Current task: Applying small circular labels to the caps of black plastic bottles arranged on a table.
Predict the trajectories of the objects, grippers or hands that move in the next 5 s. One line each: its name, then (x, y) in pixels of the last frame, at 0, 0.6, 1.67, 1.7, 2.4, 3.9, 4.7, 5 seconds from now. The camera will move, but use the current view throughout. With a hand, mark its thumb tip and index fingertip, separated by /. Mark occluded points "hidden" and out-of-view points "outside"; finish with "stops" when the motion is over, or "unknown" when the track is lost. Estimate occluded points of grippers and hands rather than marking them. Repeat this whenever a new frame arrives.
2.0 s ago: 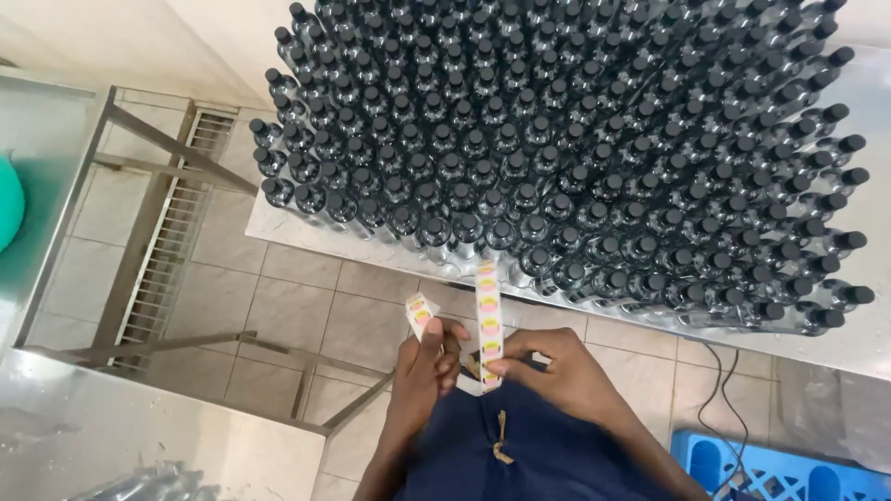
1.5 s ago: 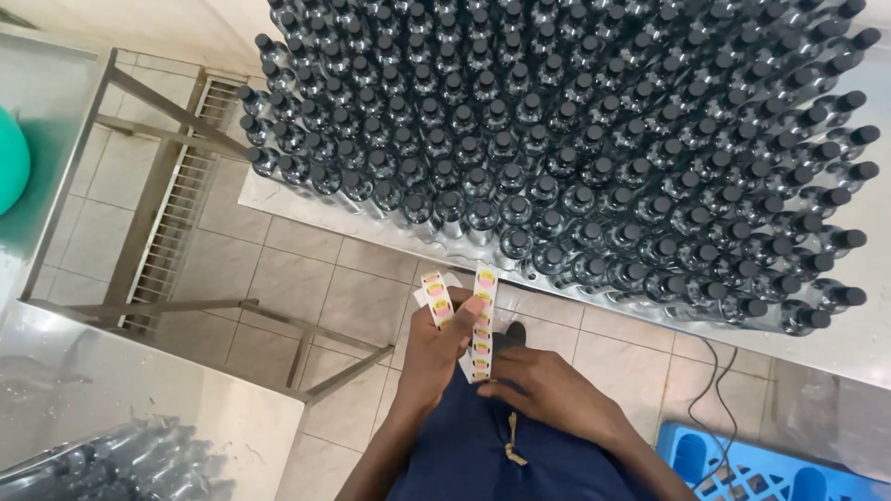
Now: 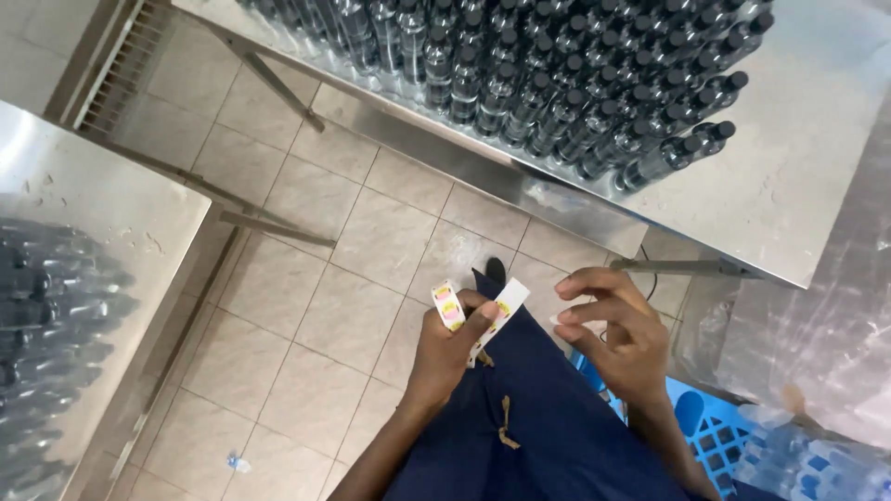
white strip of round labels: (480, 317) (612, 280) (739, 160) (739, 158) (710, 132) (669, 128) (635, 151) (614, 170)
round yellow-pink label: hidden hidden hidden hidden hidden (724, 138) (784, 122) (734, 127)
round yellow-pink label: hidden hidden hidden hidden hidden hidden (811, 91) (752, 108)
round yellow-pink label: hidden hidden hidden hidden hidden (767, 88) (842, 68) (770, 84)
round yellow-pink label: hidden hidden hidden hidden (804, 78) (801, 57) (865, 53) (790, 79)
left hand: (497, 302)/(498, 317) (651, 283)/(653, 263) (794, 171)/(774, 155) (790, 167)/(776, 156) (752, 140)/(730, 152) (709, 144)/(707, 138) (692, 167)/(669, 161) (666, 183)/(652, 176)
right hand: (554, 327)/(560, 313) (660, 279)/(679, 251) (804, 162)/(832, 109) (805, 159)/(833, 107) (775, 141)/(815, 79) (725, 142)/(780, 77) (795, 117)/(848, 70) (738, 120)/(774, 86)

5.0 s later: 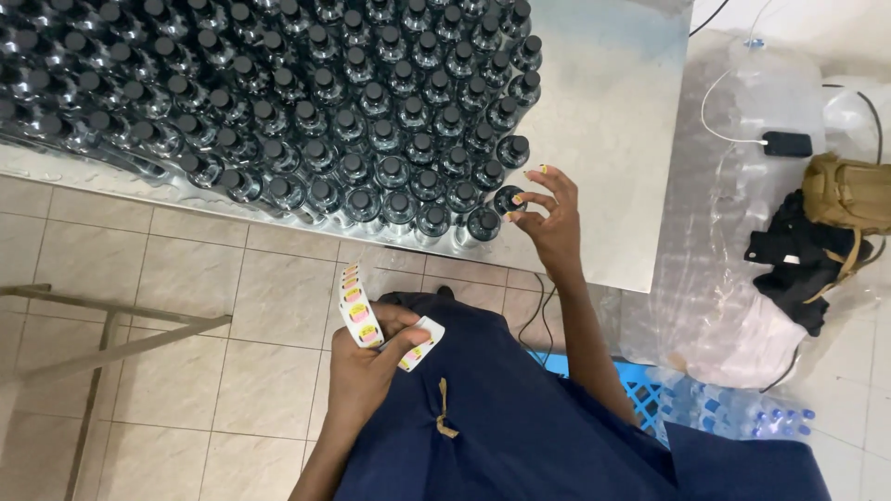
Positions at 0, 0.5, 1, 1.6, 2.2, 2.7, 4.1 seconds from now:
white strip of round labels: (369, 331) (360, 339) (363, 336) (359, 331) (357, 328) (359, 327) (349, 332)
round yellow-pink label: (511, 216) (487, 221) stops
round yellow-pink label: (518, 199) (495, 204) (500, 198) (523, 196) (517, 196) (516, 196) hidden
round yellow-pink label: (528, 174) (498, 181) (503, 182) (542, 173) (536, 172) hidden (485, 170)
round yellow-pink label: (543, 168) (521, 172) (528, 176) (544, 167) (538, 166) hidden hidden
left hand: (425, 331)/(413, 323) (416, 334)/(404, 328) (418, 333)/(406, 326) (415, 329)/(405, 323) (411, 326)/(402, 320) (412, 323)/(403, 317) (402, 325)/(394, 319)
right hand: (509, 213)/(533, 175) (485, 215)/(500, 183) (485, 213)/(503, 184) (525, 191)/(548, 168) (523, 192)/(541, 168) (521, 192)/(523, 176) (491, 163)/(508, 130)

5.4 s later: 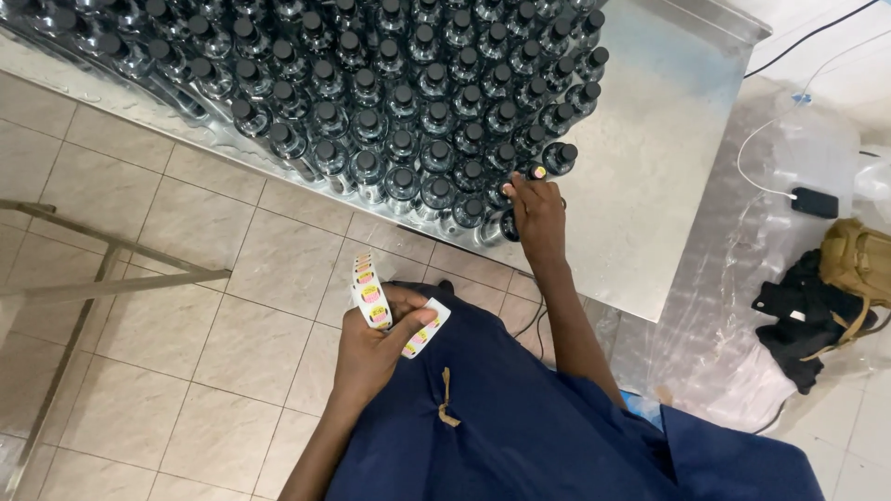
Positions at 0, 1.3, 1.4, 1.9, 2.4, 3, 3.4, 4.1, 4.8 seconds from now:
white strip of round labels: (377, 313) (380, 301) (377, 301) (380, 305) (384, 306) stops
left hand: (436, 313)/(425, 301) (430, 294)/(425, 282) (429, 293)/(424, 283) (438, 306)/(419, 302) (442, 300)/(433, 286) (444, 307)/(425, 305) (445, 304)/(434, 282) (431, 294)/(428, 286) (440, 301)/(420, 297)
right hand: (507, 187)/(511, 179) (434, 286)/(431, 278) (434, 286)/(432, 280) (440, 302)/(438, 294) (447, 296)/(446, 267) (450, 299)/(455, 255) (452, 293)/(459, 241) (445, 292)/(448, 254) (440, 299)/(453, 256)

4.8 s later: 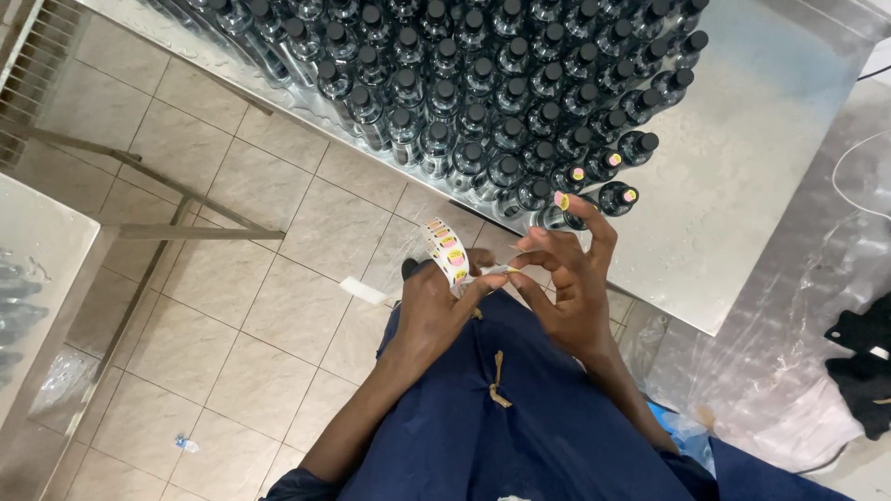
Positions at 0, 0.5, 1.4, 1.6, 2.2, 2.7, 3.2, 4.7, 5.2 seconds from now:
white strip of round labels: (459, 270) (454, 266) (434, 266) (435, 262) (429, 258) (418, 263) (420, 260) (405, 266) (406, 269)
round yellow-pink label: (511, 270) (518, 264) (542, 185) stops
round yellow-pink label: hidden hidden (551, 168) (550, 166) (550, 163) (548, 147) (544, 147) hidden (542, 148)
round yellow-pink label: hidden (527, 238) (557, 143) (556, 141) (571, 130) (570, 117) (562, 102) (506, 161) (507, 163)
round yellow-pink label: (561, 200) (570, 184) (582, 134) (581, 133) (588, 131) (574, 106) (595, 96) (525, 122) (587, 133)
left hand: (509, 273)/(487, 268) (501, 273)/(486, 273) (486, 267)/(468, 276) (485, 263)/(469, 274) (480, 260)/(465, 268) (469, 264)/(456, 271) (469, 262)/(455, 271) (454, 267)/(440, 278) (457, 272)/(442, 279)
right hand: (510, 271)/(532, 228) (518, 264)/(547, 212) (546, 178)/(558, 144) (545, 178)/(555, 144) (546, 167)/(574, 131) (555, 141)/(574, 107) (544, 138)/(565, 101) (511, 152)/(528, 121) (584, 130)/(588, 128)

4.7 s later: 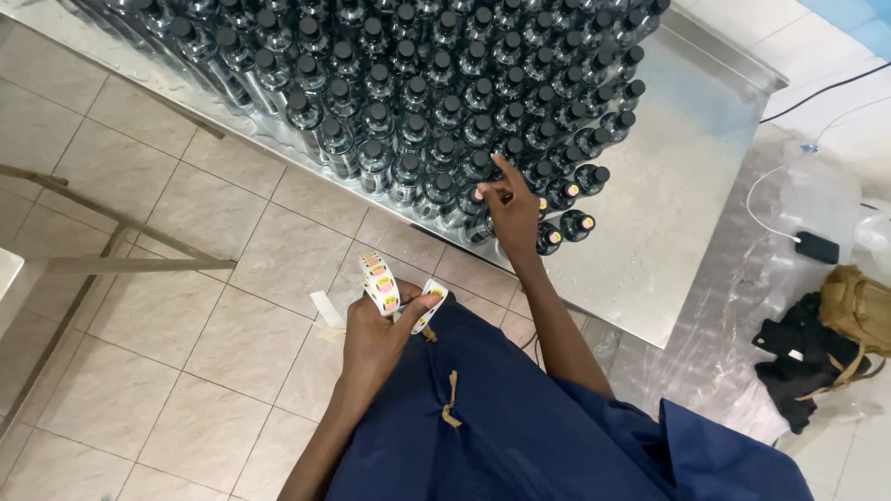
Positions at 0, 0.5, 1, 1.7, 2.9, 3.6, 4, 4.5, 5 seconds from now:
white strip of round labels: (388, 296) (389, 299) (391, 297) (400, 292) (440, 293) (434, 286) (429, 289) stops
round yellow-pink label: (496, 156) (548, 166) (543, 166) (533, 170) stops
round yellow-pink label: hidden hidden hidden hidden hidden (493, 273) (492, 262) (499, 250) (505, 246)
left hand: (439, 296)/(423, 307) (441, 301)/(425, 308) (442, 296)/(426, 310) (449, 285)/(439, 294) (493, 291)/(475, 297) (484, 283)/(470, 284) (486, 296)/(462, 297) (479, 292)/(472, 280) (483, 303)/(457, 299)
right hand: (482, 183)/(497, 155) (547, 163)/(550, 162) (543, 164)/(545, 161) (489, 258)/(482, 232) (502, 299)/(499, 275) (500, 274)/(500, 249) (493, 292)/(507, 237) (494, 283)/(512, 229) (498, 292)/(513, 242)

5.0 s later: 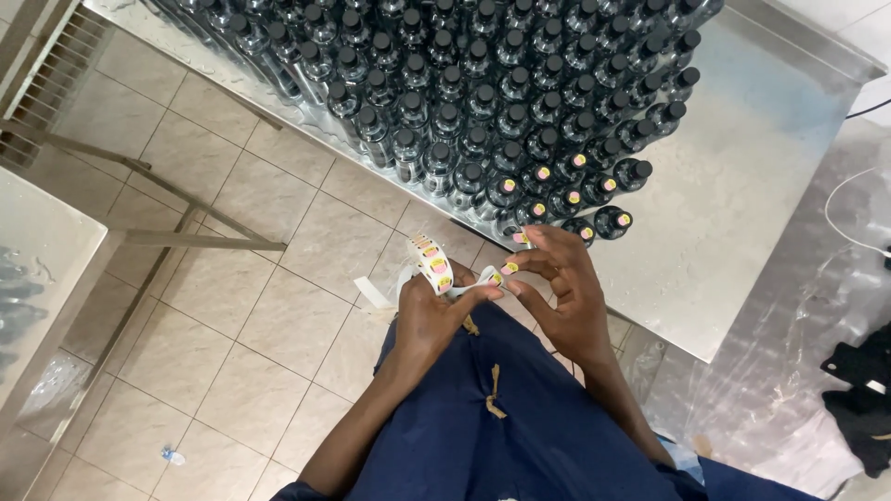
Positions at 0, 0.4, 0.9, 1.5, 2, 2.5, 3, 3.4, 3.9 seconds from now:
white strip of round labels: (444, 280) (449, 281) (454, 276) (412, 271) (369, 275) (368, 272) (364, 267) (347, 263) (322, 261)
round yellow-pink label: hidden hidden (503, 276) (537, 178) (475, 173) stops
round yellow-pink label: (511, 267) (513, 262) (511, 255) (540, 172) hidden hidden hidden (479, 156) (504, 153)
round yellow-pink label: (522, 238) (523, 233) (524, 227) (550, 159) (479, 154) (474, 154) (463, 139) (483, 122) hidden
round yellow-pink label: hidden (534, 217) (538, 211) (566, 138) (488, 132) (483, 133) (480, 130) (497, 121) (523, 123)
left hand: (498, 295)/(473, 289) (507, 300)/(482, 273) (498, 280)/(492, 269) (459, 278)/(444, 279) (417, 274)/(406, 284) (415, 270)/(404, 279) (410, 266)/(398, 274) (394, 263)/(383, 271) (368, 267)/(358, 274)
right hand: (513, 284)/(530, 234) (506, 281)/(528, 226) (505, 278)/(525, 227) (546, 175)/(571, 137) (481, 164)/(490, 130) (477, 161)/(481, 135) (463, 165)/(462, 137) (473, 152)/(484, 123) (502, 148)/(529, 111)

